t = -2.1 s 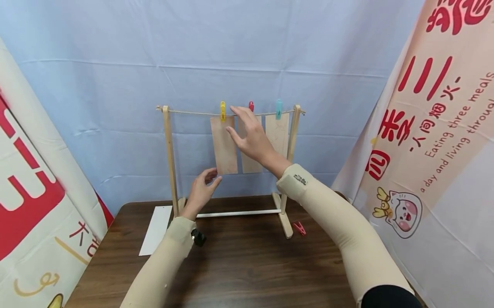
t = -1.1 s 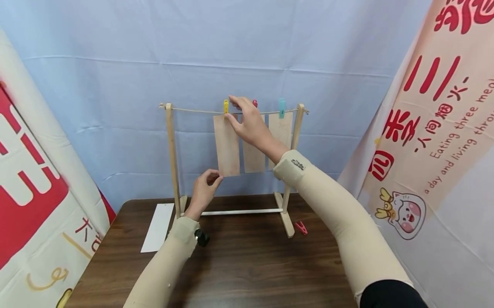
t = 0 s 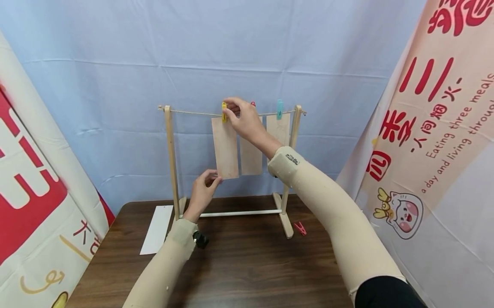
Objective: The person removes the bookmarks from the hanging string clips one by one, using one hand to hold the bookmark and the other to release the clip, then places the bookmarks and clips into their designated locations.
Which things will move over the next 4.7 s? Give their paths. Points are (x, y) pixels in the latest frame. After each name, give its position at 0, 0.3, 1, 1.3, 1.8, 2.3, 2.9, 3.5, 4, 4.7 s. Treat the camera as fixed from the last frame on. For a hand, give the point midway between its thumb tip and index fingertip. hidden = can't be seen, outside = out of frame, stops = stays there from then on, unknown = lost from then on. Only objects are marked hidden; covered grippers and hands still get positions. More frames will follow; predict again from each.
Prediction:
light wooden bookmark: (225, 149) (225, 148) (223, 149) (222, 150) (220, 153) (218, 154) (217, 159) (216, 165) (216, 171) (214, 179)
yellow clothespin: (225, 112) (224, 111) (225, 113) (225, 111) (225, 112) (228, 116) (230, 128) (237, 139) (240, 153) (242, 165)
left hand: (227, 175) (226, 175) (225, 176) (224, 177) (222, 180) (220, 182) (218, 187) (219, 192) (218, 199) (216, 206)
right hand: (229, 106) (229, 108) (230, 111) (231, 110) (232, 112) (235, 118) (236, 130) (242, 139) (244, 154) (246, 166)

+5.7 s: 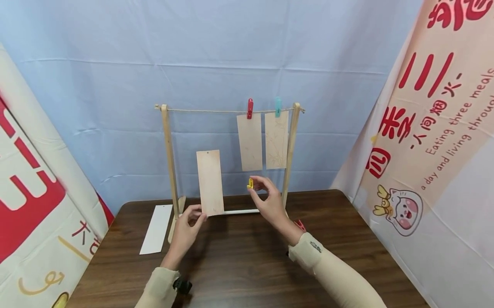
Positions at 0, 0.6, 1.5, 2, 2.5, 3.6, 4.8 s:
light wooden bookmark: (211, 182) (209, 189) (202, 200) (197, 207) (189, 212) (160, 220) (151, 227)
yellow clothespin: (251, 184) (261, 194) (278, 203) (288, 207) (298, 208) (307, 211) (308, 217)
left hand: (212, 211) (209, 217) (201, 227) (194, 234) (186, 239) (157, 249) (144, 252)
right hand: (255, 183) (265, 193) (283, 202) (294, 207) (304, 207) (313, 210) (313, 216)

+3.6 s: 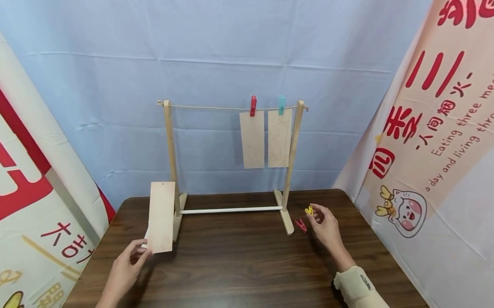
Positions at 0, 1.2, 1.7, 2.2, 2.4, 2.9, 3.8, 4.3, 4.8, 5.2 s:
light wooden bookmark: (161, 217) (151, 223) (153, 225) (156, 228) stops
yellow clothespin: (309, 210) (309, 216) (309, 217) (309, 216) (308, 217) (307, 217) (306, 218) (308, 219) stops
left hand: (157, 246) (144, 249) (145, 248) (145, 248) (146, 247) (147, 246) (146, 249) stops

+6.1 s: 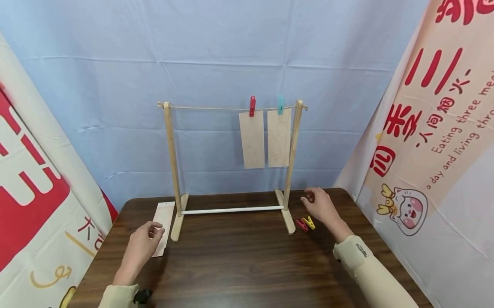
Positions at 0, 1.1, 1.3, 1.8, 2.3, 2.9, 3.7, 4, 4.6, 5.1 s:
left hand: (169, 229) (203, 202) (209, 198) (223, 188) (233, 185) (239, 178) (247, 171) (250, 168) (254, 165) (256, 170)
right hand: (308, 195) (296, 166) (292, 161) (282, 150) (275, 138) (270, 126) (266, 115) (266, 112) (264, 107) (263, 105)

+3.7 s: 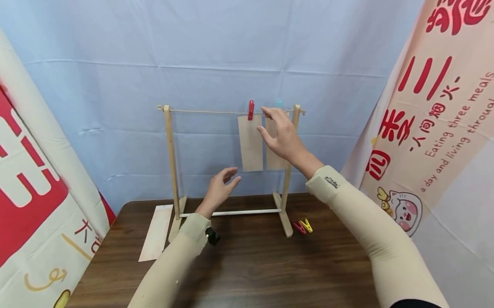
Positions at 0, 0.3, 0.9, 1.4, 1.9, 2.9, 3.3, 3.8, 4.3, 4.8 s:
light wooden bookmark: (251, 143) (251, 143) (251, 143) (252, 146) (252, 148) (250, 150) (250, 149) (249, 148) (246, 148) (242, 150)
right hand: (265, 119) (264, 115) (263, 111) (261, 108) (258, 106) (257, 107) (256, 110) (257, 112) (256, 110) (255, 109)

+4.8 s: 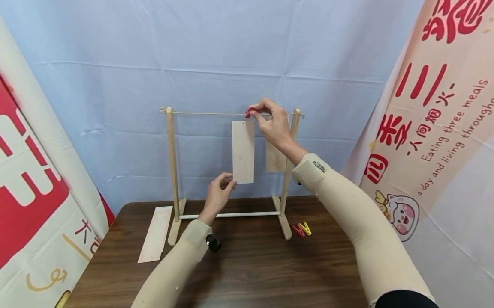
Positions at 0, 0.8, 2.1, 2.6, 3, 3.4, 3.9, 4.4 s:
light wooden bookmark: (243, 152) (238, 155) (229, 163) (227, 167) (224, 169) (223, 171) (220, 173) (218, 176)
red clothespin: (250, 113) (250, 112) (252, 134) (257, 143) (260, 151) (261, 157) (263, 166) (267, 173)
left hand: (242, 179) (239, 182) (230, 190) (226, 193) (225, 195) (223, 198) (220, 201) (218, 204)
right hand: (256, 112) (257, 113) (259, 133) (262, 140) (266, 149) (266, 155) (268, 165) (271, 171)

